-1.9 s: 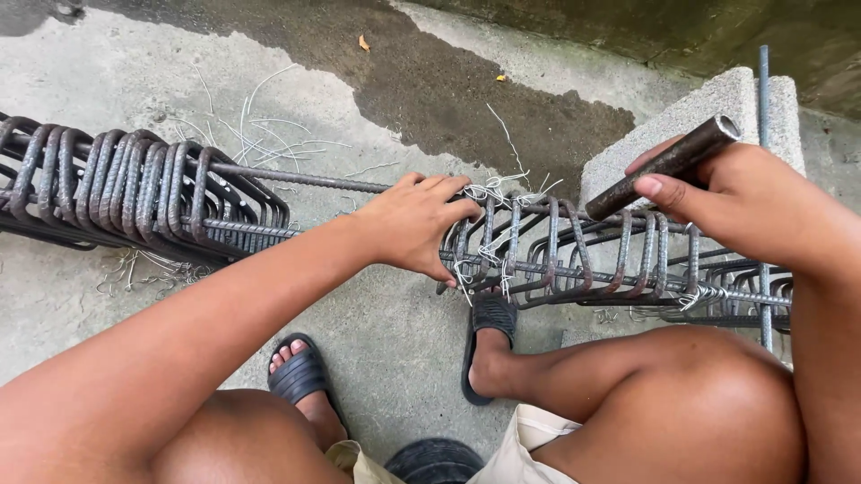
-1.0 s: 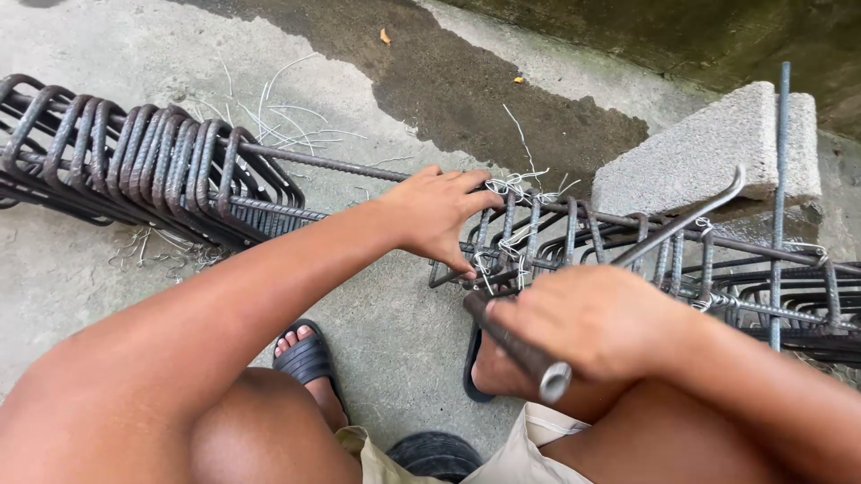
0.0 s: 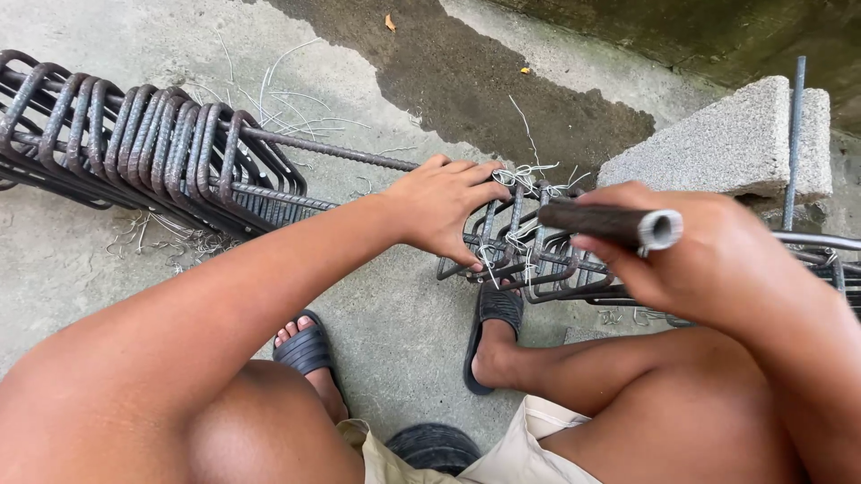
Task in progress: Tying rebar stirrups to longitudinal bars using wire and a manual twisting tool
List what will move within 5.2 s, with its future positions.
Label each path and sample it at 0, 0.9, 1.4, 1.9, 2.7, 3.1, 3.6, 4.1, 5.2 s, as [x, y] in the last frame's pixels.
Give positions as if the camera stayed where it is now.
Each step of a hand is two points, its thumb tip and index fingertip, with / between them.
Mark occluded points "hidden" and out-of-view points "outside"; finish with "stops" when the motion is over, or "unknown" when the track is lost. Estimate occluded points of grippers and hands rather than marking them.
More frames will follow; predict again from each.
T-shaped steel twisting tool with pipe handle: [609, 223] [525, 261] [533, 243] [532, 253] [512, 320] [513, 327] [501, 360] [505, 320] [485, 350]
right hand: [597, 245]/[591, 209] [533, 272]/[537, 261] [516, 256]/[551, 247] [511, 266]/[533, 253] [539, 306]/[538, 304] [536, 308]/[539, 310] [507, 347]/[524, 342] [519, 307]/[533, 308] [507, 337]/[519, 337]

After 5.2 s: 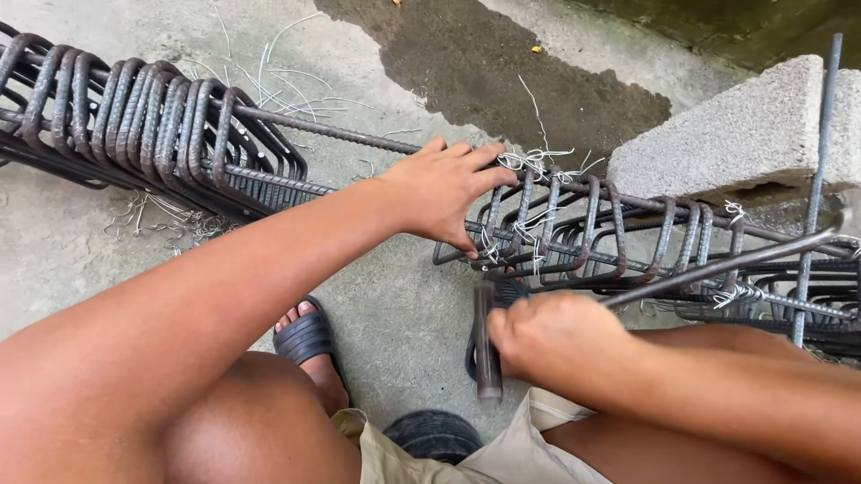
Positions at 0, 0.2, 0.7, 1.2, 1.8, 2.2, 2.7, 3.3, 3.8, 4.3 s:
T-shaped steel twisting tool with pipe handle: [488, 342] [489, 330] [710, 223] [756, 196] [643, 167] [555, 190] [580, 173] [826, 237] [756, 245] [769, 244]
left hand: [466, 263]/[512, 176] [466, 264]/[512, 174] [468, 264]/[518, 167] [468, 262]/[516, 159] [452, 238]/[478, 174] [452, 243]/[478, 189] [440, 233]/[444, 182] [360, 230]/[350, 189] [291, 205]/[277, 169] [273, 202]/[262, 167]
right hand: [512, 329]/[524, 329] [511, 329]/[529, 321] [648, 250]/[666, 263] [680, 223]/[692, 225] [619, 195]/[635, 217] [529, 218]/[555, 224] [549, 192]/[578, 224] [813, 263]/[828, 277] [737, 277]/[735, 265] [748, 275]/[757, 283]

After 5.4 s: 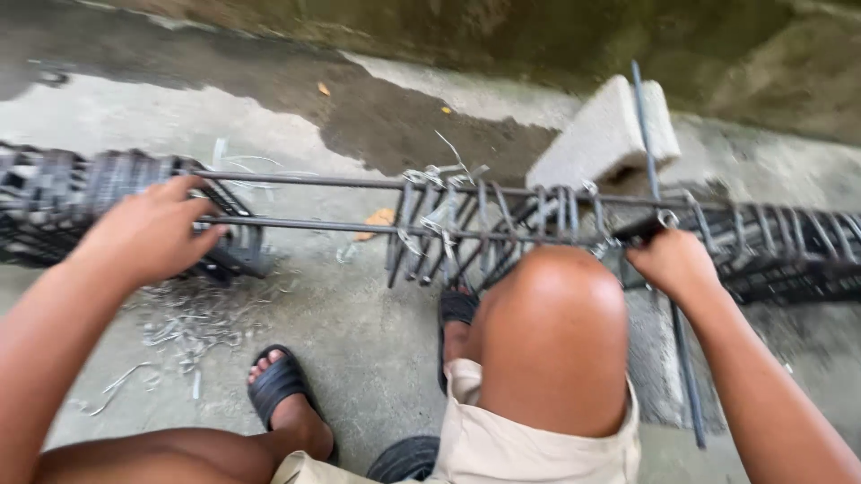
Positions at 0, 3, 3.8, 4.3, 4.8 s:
T-shaped steel twisting tool with pipe handle: [643, 229] hidden hidden hidden [585, 89]
rectangular rebar stirrup: hidden [217, 224] [223, 232] [279, 227] [345, 238]
left hand: [221, 226]/[203, 213] [387, 318]/[382, 317] [184, 260]/[212, 170] [250, 246]/[298, 175] [332, 260]/[377, 182]

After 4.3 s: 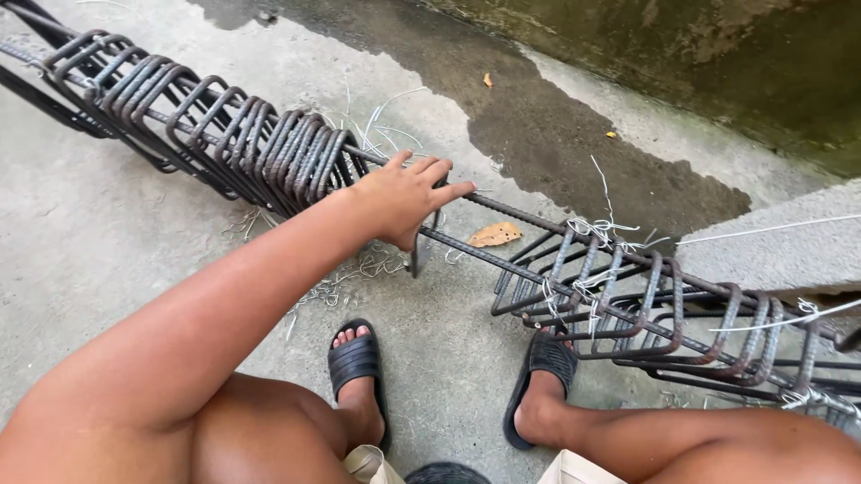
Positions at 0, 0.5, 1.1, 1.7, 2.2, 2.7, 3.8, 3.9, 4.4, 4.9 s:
T-shaped steel twisting tool with pipe handle: hidden outside outside outside [821, 186] [791, 226] [693, 199] [687, 193] [706, 181] outside
rectangular rebar stirrup: [425, 222] [485, 255] [507, 260] [517, 262] [495, 252] [500, 234] [555, 248] [555, 248] [555, 248] [518, 250]
length of thin silver tie wire: hidden [795, 257] [782, 255] [753, 247] [746, 243] [751, 304] [626, 269] [630, 275] [625, 268] [742, 220]
left hand: [401, 240]/[469, 184] [472, 280]/[549, 218] [506, 300]/[558, 209] [513, 299]/[555, 202] [481, 258]/[538, 195] [473, 242]/[486, 228] [591, 286]/[558, 247] [606, 318]/[569, 256] [571, 329]/[574, 231] [505, 285]/[557, 210]

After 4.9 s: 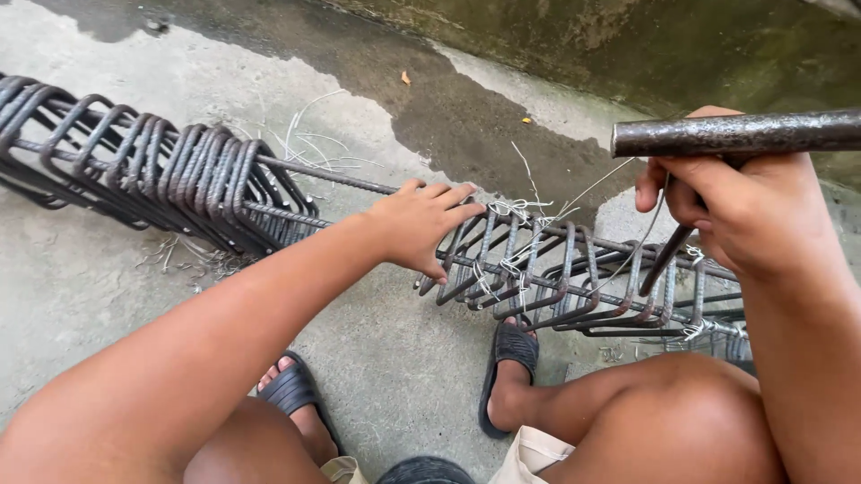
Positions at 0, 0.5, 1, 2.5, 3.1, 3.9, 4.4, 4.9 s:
T-shaped steel twisting tool with pipe handle: [737, 136] [751, 147] [756, 156] [635, 153] [584, 214] [589, 271] [594, 303] [608, 317]
rectangular rebar stirrup: [444, 250] [454, 254] [451, 257] [441, 305] stops
length of thin silver tie wire: [632, 202] [648, 212] [653, 221] [522, 214] [496, 231] [515, 257] [505, 262] [511, 274]
left hand: [438, 287]/[479, 206] [453, 287]/[480, 198] [448, 283]/[479, 200] [527, 233]/[522, 248] [495, 257]/[508, 258] [492, 267]/[485, 263] [474, 280]/[462, 280] [456, 289]/[466, 290]
right hand: [675, 159]/[664, 153] [698, 162]/[689, 161] [701, 170]/[691, 170] [581, 187]/[570, 187] [547, 247]/[514, 220] [566, 271]/[523, 232] [551, 283]/[526, 250] [557, 296]/[534, 262]

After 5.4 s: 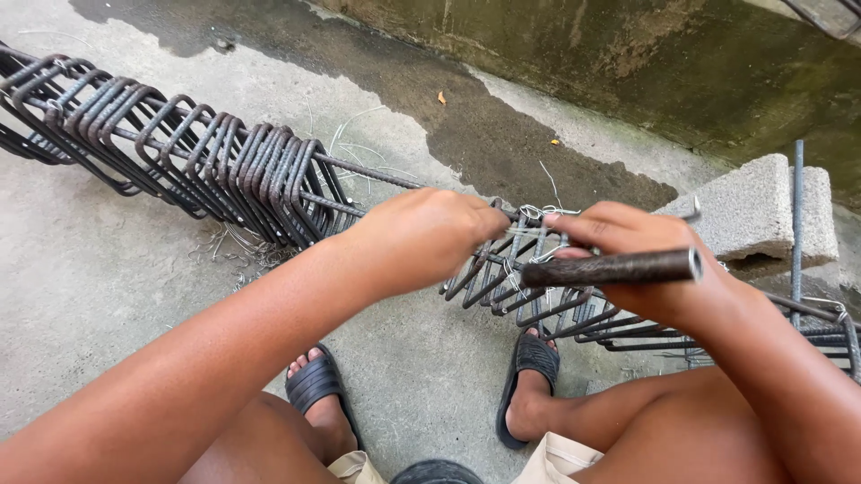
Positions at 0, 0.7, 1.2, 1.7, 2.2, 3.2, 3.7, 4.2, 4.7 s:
T-shaped steel twisting tool with pipe handle: [612, 269] [643, 181] [662, 163] [664, 144] [631, 171] [632, 174] [584, 220] [659, 254] [745, 260]
rectangular rebar stirrup: [465, 258] [465, 258] [465, 258] [465, 258] [465, 258] [465, 258] [465, 258] [465, 258] [476, 232]
length of thin silver tie wire: [525, 231] [533, 209] [550, 193] [558, 169] [547, 146] [565, 191] [565, 274] hidden hidden
left hand: [469, 237]/[486, 235] [501, 223]/[498, 238] [526, 219]/[529, 246] [537, 189]/[548, 212] [528, 150]/[548, 172] [520, 164]/[550, 147] [527, 258]/[551, 241] [457, 209]/[454, 207] [488, 226]/[489, 234]
right hand: [576, 255]/[559, 219] [606, 216]/[586, 202] [605, 185]/[585, 156] [603, 147]/[583, 130] [590, 171]/[568, 132] [580, 204]/[569, 213] [563, 252]/[537, 247] [704, 279]/[628, 282] [790, 225]/[732, 287]

